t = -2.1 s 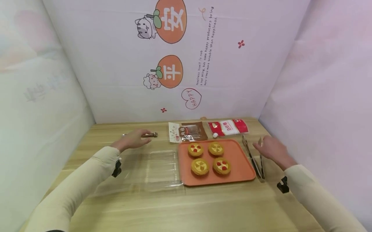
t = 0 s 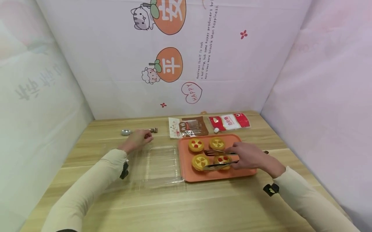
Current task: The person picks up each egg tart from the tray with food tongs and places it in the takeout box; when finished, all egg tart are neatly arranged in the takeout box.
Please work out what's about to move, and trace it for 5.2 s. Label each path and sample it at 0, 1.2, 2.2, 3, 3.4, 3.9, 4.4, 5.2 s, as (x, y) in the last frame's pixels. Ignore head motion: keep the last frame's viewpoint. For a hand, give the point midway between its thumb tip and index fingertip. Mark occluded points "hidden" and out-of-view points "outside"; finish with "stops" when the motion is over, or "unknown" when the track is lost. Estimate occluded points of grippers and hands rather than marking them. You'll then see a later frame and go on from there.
metal food tongs: (228, 160) (168, 152) (155, 162) (177, 146) (217, 148) (232, 156) (227, 158) (207, 141)
egg tart with yellow topping: (201, 162) (162, 158) (151, 172) stops
egg tart with red topping: (223, 161) (223, 161) (223, 161) (223, 161) (223, 161) (223, 161) (222, 161) (209, 147)
right hand: (232, 160) (186, 155) (173, 164) (199, 150) (242, 151) (256, 160) (250, 163) (235, 150)

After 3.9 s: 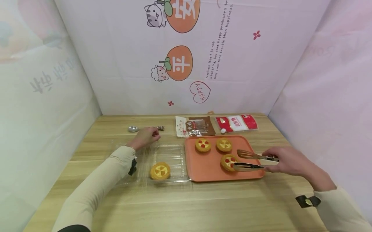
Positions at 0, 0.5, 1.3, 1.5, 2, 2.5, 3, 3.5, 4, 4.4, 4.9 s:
metal food tongs: (256, 161) (250, 164) (235, 148) (219, 143) (188, 149) (183, 153) (183, 156) (183, 157) (182, 157) (182, 157) (186, 146)
egg tart with red topping: (230, 163) (229, 162) (217, 147) (202, 144) (177, 154) (176, 158) (176, 160) (176, 161) stops
right hand: (266, 163) (259, 166) (245, 152) (230, 146) (201, 148) (195, 150) (195, 153) (195, 154) (193, 152) (193, 152) (199, 144)

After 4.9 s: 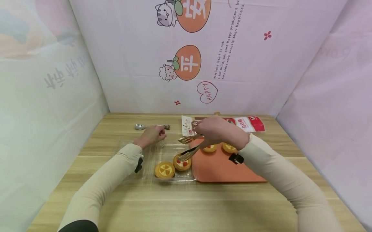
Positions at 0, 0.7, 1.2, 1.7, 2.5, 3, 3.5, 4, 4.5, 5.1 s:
metal food tongs: (193, 146) (243, 139) (249, 147) (244, 147) (241, 139) (207, 136) (180, 144) (175, 150) (176, 148) (177, 147)
egg tart with yellow topping: (228, 148) (228, 148) (228, 148) (230, 146) (226, 138) (192, 138) (170, 148) (166, 153) stops
right hand: (206, 144) (253, 142) (260, 150) (255, 150) (251, 143) (217, 138) (193, 144) (189, 148) stops

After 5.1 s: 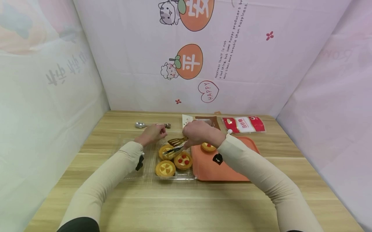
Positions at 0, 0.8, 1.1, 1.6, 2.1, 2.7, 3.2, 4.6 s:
metal food tongs: (178, 146) (218, 130) (224, 138) (228, 145) (224, 145) (210, 131) (194, 139) (191, 140)
egg tart with red topping: (209, 146) (209, 146) (209, 146) (209, 146) (210, 145) (197, 131) (184, 142) (183, 145)
right hand: (192, 145) (229, 136) (235, 140) (239, 147) (234, 147) (221, 136) (205, 141) (201, 142)

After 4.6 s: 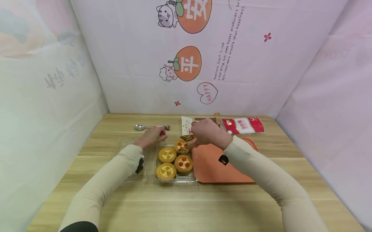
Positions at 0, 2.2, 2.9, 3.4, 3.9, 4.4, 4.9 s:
metal food tongs: (189, 142) (268, 159) stops
clear plastic takeout box: (159, 163) (159, 163) (159, 163) (159, 163) (161, 159) (174, 156) (176, 158)
left hand: (169, 136) (171, 135) (140, 122) (116, 154) (115, 135) (165, 142) (173, 146)
right hand: (200, 144) (267, 148) (208, 152) (202, 156) (202, 156) (202, 156) (202, 147)

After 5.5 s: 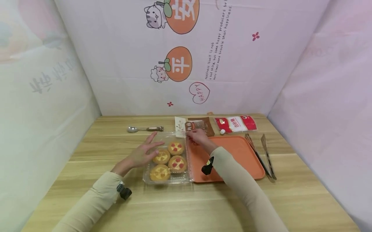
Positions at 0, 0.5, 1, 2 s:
right hand: (190, 135) (191, 136) (192, 139) (196, 180)

